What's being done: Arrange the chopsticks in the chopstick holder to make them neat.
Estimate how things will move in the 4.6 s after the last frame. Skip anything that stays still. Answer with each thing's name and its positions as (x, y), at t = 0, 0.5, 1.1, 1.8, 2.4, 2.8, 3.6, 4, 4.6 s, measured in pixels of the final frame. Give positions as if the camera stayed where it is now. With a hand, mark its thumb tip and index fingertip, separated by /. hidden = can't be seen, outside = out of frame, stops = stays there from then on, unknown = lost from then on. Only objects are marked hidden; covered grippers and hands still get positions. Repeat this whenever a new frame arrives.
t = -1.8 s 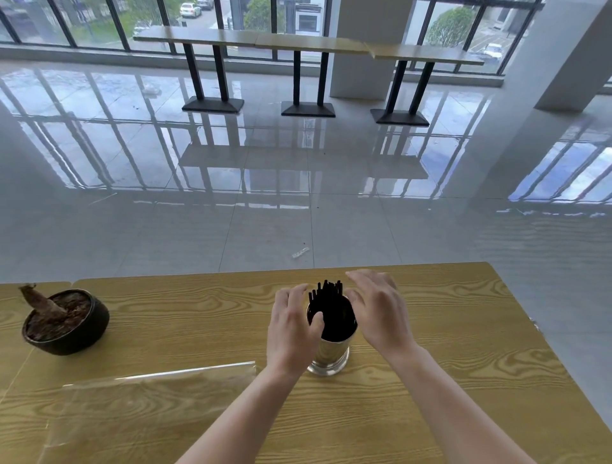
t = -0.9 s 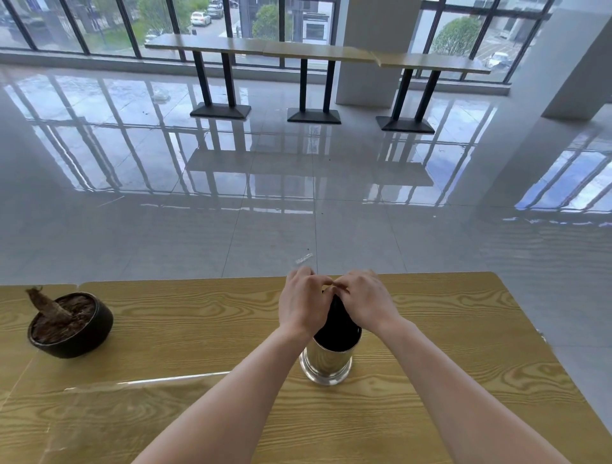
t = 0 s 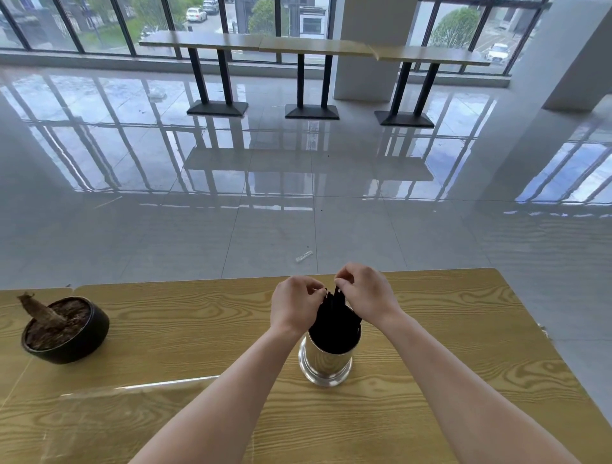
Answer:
pair of black chopsticks: (333, 293) (329, 286) (330, 280) (309, 242) (313, 263) (324, 277) (341, 304) hidden hidden
left hand: (323, 288)/(326, 290) (321, 269)/(323, 260) (334, 263)/(336, 255) (275, 210)/(266, 198) (263, 274)/(256, 272) (278, 299)/(272, 297) (311, 317)/(306, 308) (316, 305)/(307, 294) (318, 299)/(321, 299)
right hand: (338, 277)/(338, 280) (335, 269)/(330, 260) (335, 254)/(334, 251) (356, 276)/(356, 265) (372, 259)/(367, 247) (370, 258)/(369, 251) (342, 298)/(342, 295) (337, 315)/(336, 303) (357, 293)/(352, 284)

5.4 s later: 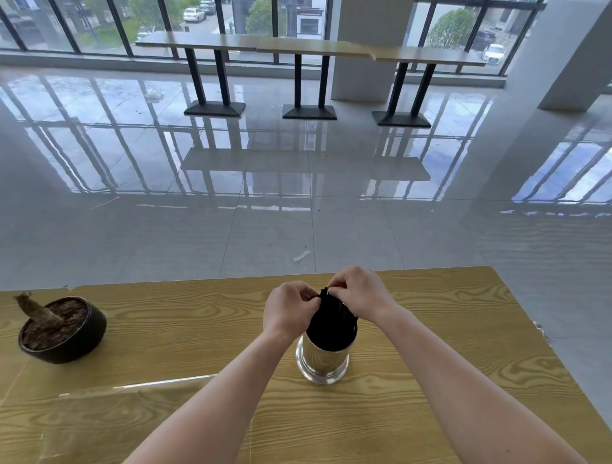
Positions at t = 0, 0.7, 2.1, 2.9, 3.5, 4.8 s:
small bunch of black chopsticks: hidden (334, 282) (318, 277) (292, 253) (295, 261) (300, 263)
left hand: (318, 298)/(320, 298) (320, 275)/(320, 274) (311, 252)/(304, 244) (244, 237)/(239, 236) (249, 253)/(246, 259) (252, 255)/(248, 258)
right hand: (331, 288)/(327, 288) (336, 261)/(336, 263) (351, 260)/(348, 261) (336, 304)/(347, 266) (353, 278)/(355, 268) (398, 273)/(393, 272)

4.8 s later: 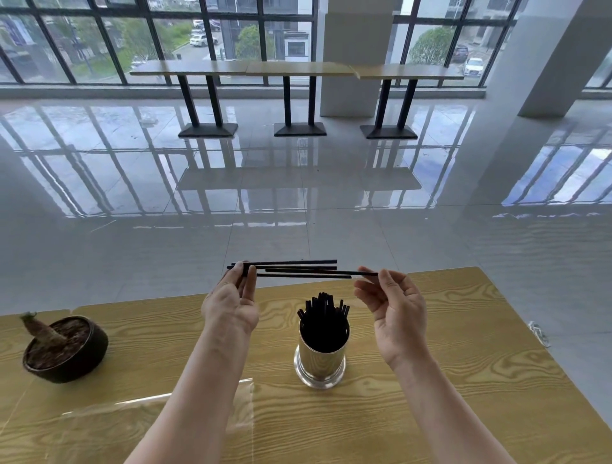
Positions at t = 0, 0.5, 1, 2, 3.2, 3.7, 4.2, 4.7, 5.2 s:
small bunch of black chopsticks: (292, 269) (296, 262) (304, 275) (332, 223) (318, 288) (301, 271) (313, 273) (340, 277) (338, 295)
left hand: (246, 264)/(243, 267) (253, 261)/(250, 263) (260, 271)/(257, 273) (285, 256)/(290, 246) (308, 246)/(308, 233) (267, 242)/(272, 237) (273, 272)/(262, 266) (309, 297)/(314, 301) (292, 331)/(290, 318)
right hand: (382, 273)/(377, 272) (375, 283)/(375, 274) (362, 278)/(362, 269) (389, 210)/(391, 203) (303, 232)/(303, 229) (360, 268)/(348, 269) (351, 274)/(346, 274) (361, 252)/(362, 248) (331, 294)/(331, 296)

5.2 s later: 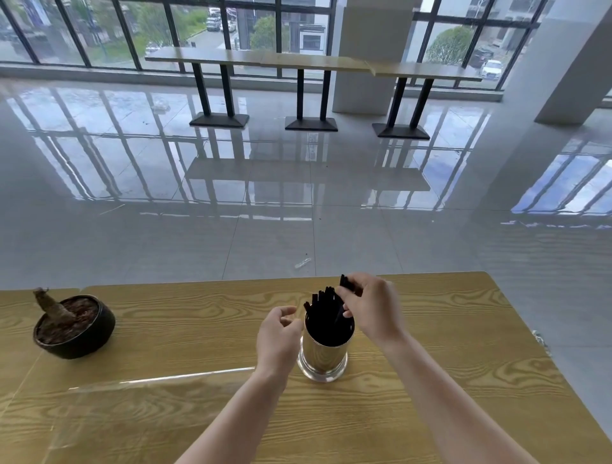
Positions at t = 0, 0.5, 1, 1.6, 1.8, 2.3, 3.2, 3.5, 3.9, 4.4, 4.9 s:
large bundle of black chopsticks: (328, 317) (320, 314) (334, 306) (333, 307) (328, 309) (327, 307) (326, 308) (329, 309) (327, 308) (326, 309) (331, 313)
left hand: (297, 322)/(296, 310) (320, 333)/(299, 293) (333, 325)/(310, 289) (326, 325)/(309, 290) (320, 326)/(302, 292) (321, 324)/(303, 292) (322, 326)/(312, 283) (318, 325)/(304, 285) (320, 324)/(303, 291) (319, 325)/(301, 294) (313, 327)/(297, 289)
right hand: (339, 288)/(339, 290) (329, 315)/(323, 292) (335, 313)/(353, 287) (344, 309)/(347, 297) (340, 302)/(343, 290) (335, 309)/(346, 288) (325, 309)/(324, 278) (331, 311)/(344, 276) (326, 315)/(344, 287) (324, 314)/(342, 284) (329, 312)/(345, 281)

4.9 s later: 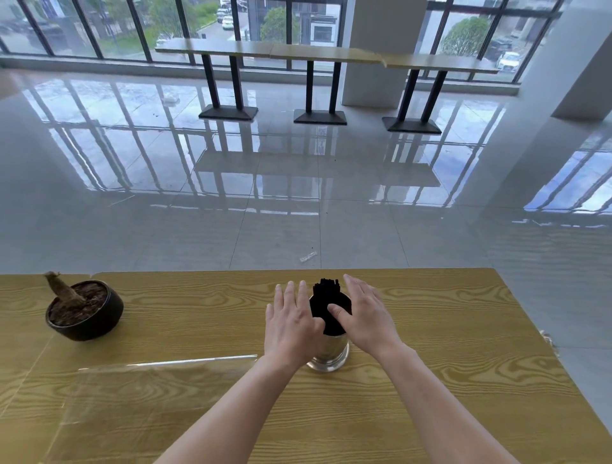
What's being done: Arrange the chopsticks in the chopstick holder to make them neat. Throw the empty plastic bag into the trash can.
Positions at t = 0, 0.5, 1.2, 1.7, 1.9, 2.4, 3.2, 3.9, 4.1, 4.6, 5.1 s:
clear plastic bag: (160, 403) (160, 403) (160, 403) (165, 406) (163, 405) (135, 403) outside outside outside outside outside
left hand: (314, 317)/(299, 279) (259, 345)/(239, 303) (110, 437)/(109, 420) (91, 424)/(60, 407) (94, 425)/(54, 409) (64, 435)/(61, 422) outside outside outside outside outside
right hand: (330, 303)/(347, 272) (280, 326)/(281, 302) (209, 368)/(216, 355) (231, 372)/(240, 344) (226, 370)/(230, 371) (200, 356)/(197, 355) outside outside outside outside outside

